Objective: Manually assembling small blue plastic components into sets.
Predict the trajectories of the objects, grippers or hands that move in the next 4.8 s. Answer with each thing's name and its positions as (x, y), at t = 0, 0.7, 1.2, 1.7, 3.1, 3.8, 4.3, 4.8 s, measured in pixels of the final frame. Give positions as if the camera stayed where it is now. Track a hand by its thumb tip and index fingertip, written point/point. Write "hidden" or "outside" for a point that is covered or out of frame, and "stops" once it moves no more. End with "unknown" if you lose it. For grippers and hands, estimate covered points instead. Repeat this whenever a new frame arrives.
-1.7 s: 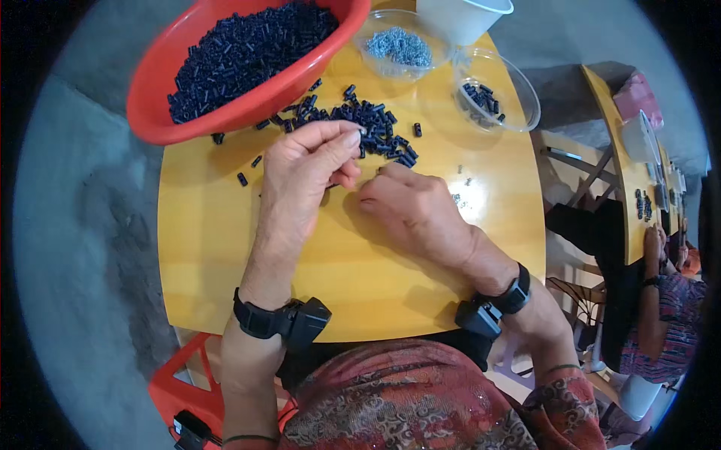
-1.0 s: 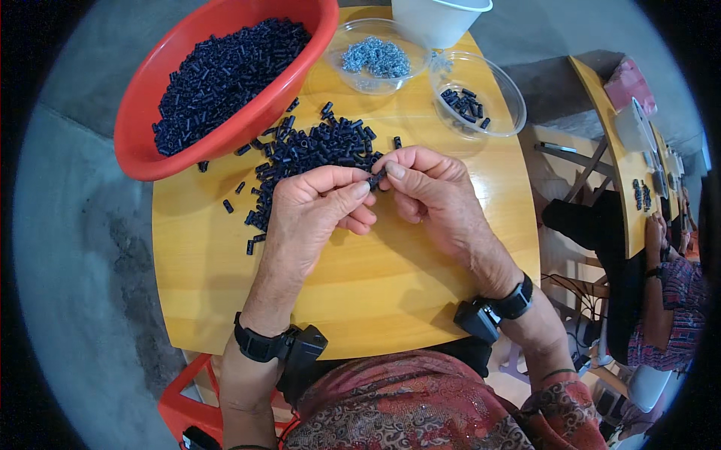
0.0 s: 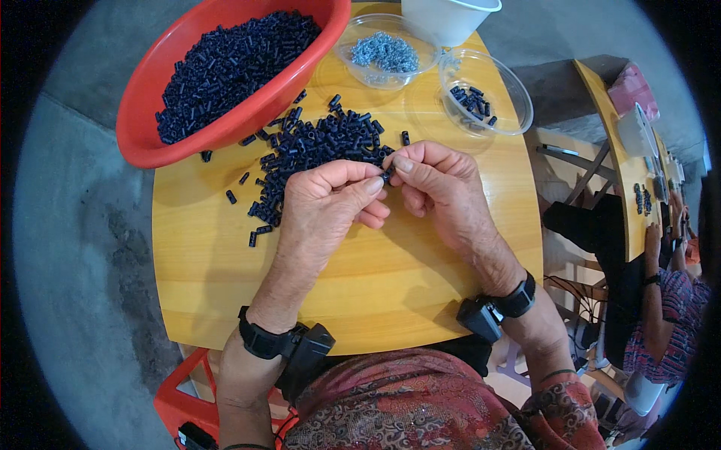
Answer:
dark blue plastic sleeve: (384, 178) (381, 178) (382, 172) (386, 178) (386, 180) hidden hidden (460, 116)
small dark blue plastic plug: (391, 170) (385, 174) (392, 154) (389, 166) (391, 179) hidden hidden hidden
left hand: (378, 181)/(381, 176) (377, 178)/(381, 175) (373, 175)/(376, 168) (378, 180)/(385, 175) (378, 181)/(386, 181) (383, 200)/(393, 200) (383, 193)/(394, 195) (393, 172)/(398, 174)
right hand: (402, 158)/(393, 166) (394, 163)/(389, 169) (403, 154)/(394, 151) (396, 162)/(394, 168) (386, 197)/(408, 186) (377, 218)/(403, 203) (381, 208)/(404, 200) (472, 130)/(466, 104)

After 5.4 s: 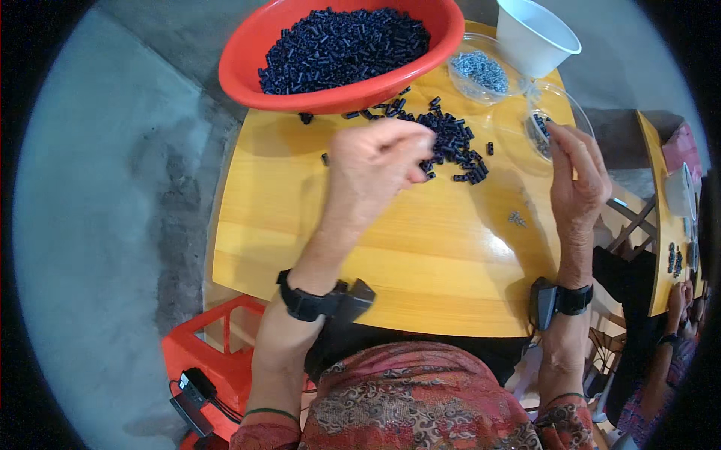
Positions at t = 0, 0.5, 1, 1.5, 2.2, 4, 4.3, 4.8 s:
dark blue plastic sleeve: (326, 160) (326, 160) (326, 160) (326, 160) (326, 160) hidden hidden (427, 170)
left hand: (425, 139)/(429, 138) (318, 182)/(311, 167) (338, 149)/(336, 141) (324, 156)/(323, 149) (424, 183)/(428, 177) (418, 138)/(419, 135) (417, 144)/(418, 141) (428, 166)/(431, 165)
right hand: (561, 137)/(560, 123) (524, 152)/(524, 144) (521, 155)/(520, 148) (521, 155)/(520, 148) (468, 202)/(466, 196) (415, 280)/(409, 257) (397, 295)/(400, 286) (463, 181)/(465, 170)

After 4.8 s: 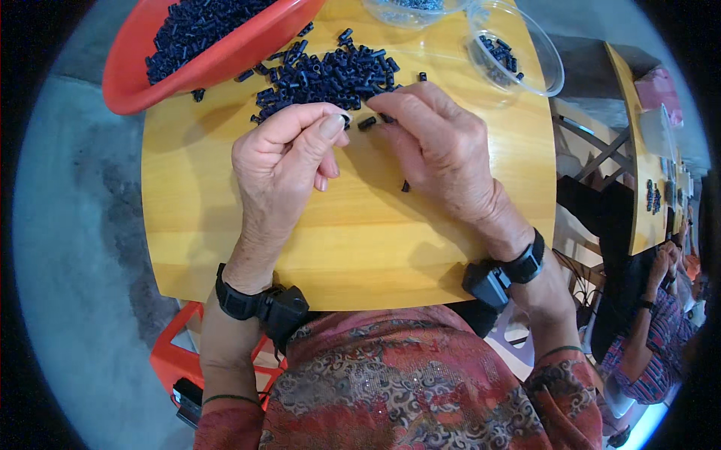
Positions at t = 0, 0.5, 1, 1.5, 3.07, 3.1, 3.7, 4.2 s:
dark blue plastic sleeve: (345, 120) (360, 128) (359, 141) (348, 138) (360, 139) (363, 140) (371, 154) (371, 151)
small dark blue plastic plug: (406, 187) (406, 187) hidden hidden hidden hidden hidden (393, 144)
left hand: (335, 120)/(341, 116) (349, 126)/(361, 125) (349, 141)/(364, 132) (341, 138)/(353, 133) (355, 149)/(361, 134) (356, 149)/(363, 135) (364, 161)/(368, 155) (365, 159)/(369, 150)
right hand: (390, 128)/(389, 115) (418, 187)/(406, 175) (399, 190)/(403, 178) (375, 191)/(373, 174) (380, 165)/(385, 158) (381, 162)/(388, 157) (393, 137)/(393, 141) (400, 128)/(396, 131)

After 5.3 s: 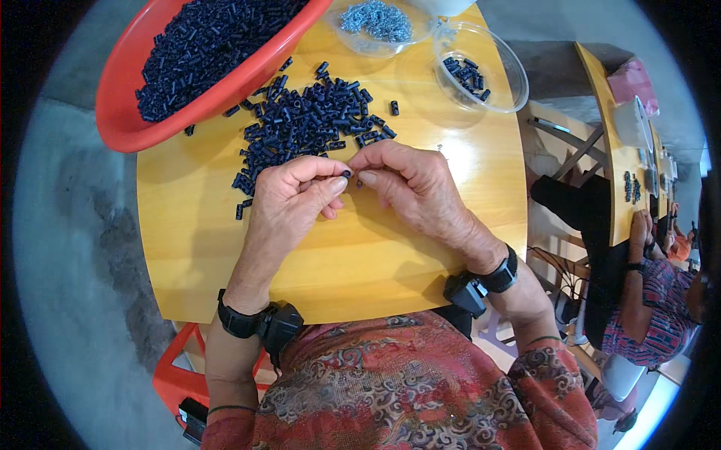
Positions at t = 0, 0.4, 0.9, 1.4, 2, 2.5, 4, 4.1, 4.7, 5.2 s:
dark blue plastic sleeve: (346, 174) (346, 175) (338, 175) (339, 174) (344, 175) (355, 179) (353, 181) (355, 182) stops
small dark blue plastic plug: (359, 182) (359, 182) hidden hidden (360, 176) (364, 176) (358, 161) stops
tiny metal spring: hidden hidden hidden hidden hidden hidden hidden (377, 168) (361, 184) (359, 182)
left hand: (340, 181)/(345, 174) (340, 181)/(346, 176) (335, 180)/(339, 176) (333, 182)/(338, 175) (339, 181)/(344, 174) (351, 186)/(356, 178) (347, 188)/(353, 182) (347, 189)/(355, 182) (357, 196)/(361, 193) (352, 191)/(358, 187)
right hand: (365, 178)/(362, 170) (365, 176)/(362, 169) (367, 187)/(366, 177) (368, 196)/(368, 183) (367, 169)/(357, 151) (370, 171)/(360, 149) (400, 149)/(396, 155) (382, 158)/(378, 166) (365, 172)/(363, 174) (364, 182)/(367, 177)

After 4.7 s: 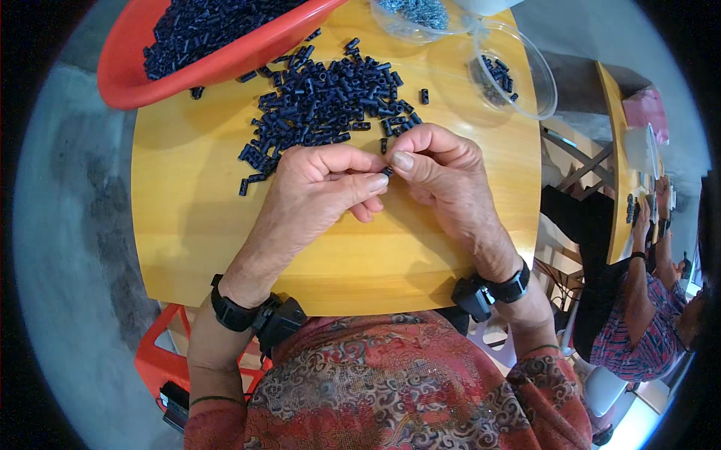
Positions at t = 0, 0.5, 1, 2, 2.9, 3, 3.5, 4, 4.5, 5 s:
dark blue plastic sleeve: (386, 172) (385, 167) (382, 161) (383, 164) (380, 166) (385, 164) (384, 168) (385, 169) (359, 136) (364, 142)
tiny metal spring: (391, 166) (388, 165) (385, 160) (387, 162) (387, 164) (387, 164) (388, 167) (374, 151) (362, 135) (365, 141)
left hand: (384, 179)/(386, 177) (379, 173)/(383, 170) (376, 169)/(378, 165) (376, 168)/(379, 161) (372, 171)/(376, 164) (375, 171)/(378, 161) (374, 172)/(378, 160) (373, 171)/(379, 164) (351, 142)/(356, 137) (357, 145)/(360, 140)
right hand: (398, 155)/(393, 157) (394, 165)/(397, 161) (397, 166)/(394, 151) (399, 166)/(397, 156) (399, 180)/(395, 166) (399, 168)/(395, 159) (399, 163)/(392, 157) (392, 167)/(388, 169) (413, 144)/(407, 126) (400, 162)/(401, 157)

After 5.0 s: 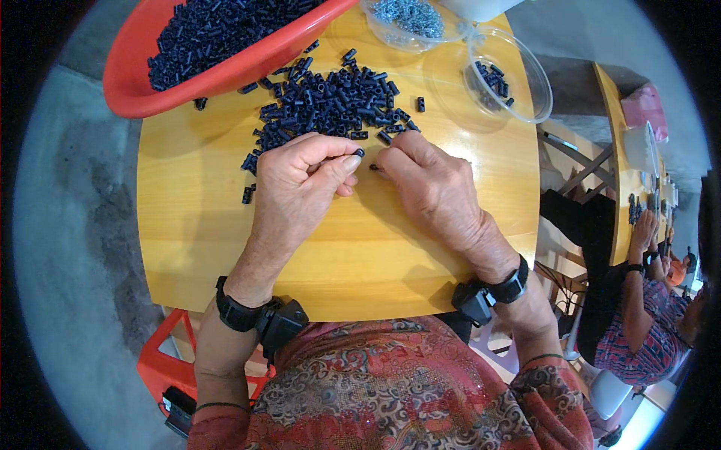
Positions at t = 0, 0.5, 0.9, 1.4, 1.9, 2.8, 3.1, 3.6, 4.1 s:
dark blue plastic sleeve: (359, 153) (363, 162) (368, 171) (373, 176) (376, 180) (375, 173) stops
left hand: (352, 157)/(355, 151) (355, 167)/(359, 161) (361, 175)/(363, 170) (367, 182)/(365, 181) (370, 185)/(371, 184) (366, 176)/(371, 176) (370, 181)/(373, 178) (369, 178)/(372, 177) (369, 176)/(370, 175)
right hand: (395, 172)/(396, 168) (396, 166)/(402, 158) (390, 170)/(386, 163) (388, 176)/(385, 168) (391, 179)/(381, 163) (395, 168)/(395, 158) (392, 169)/(395, 163) (394, 169)/(393, 161) (379, 193)/(391, 153)

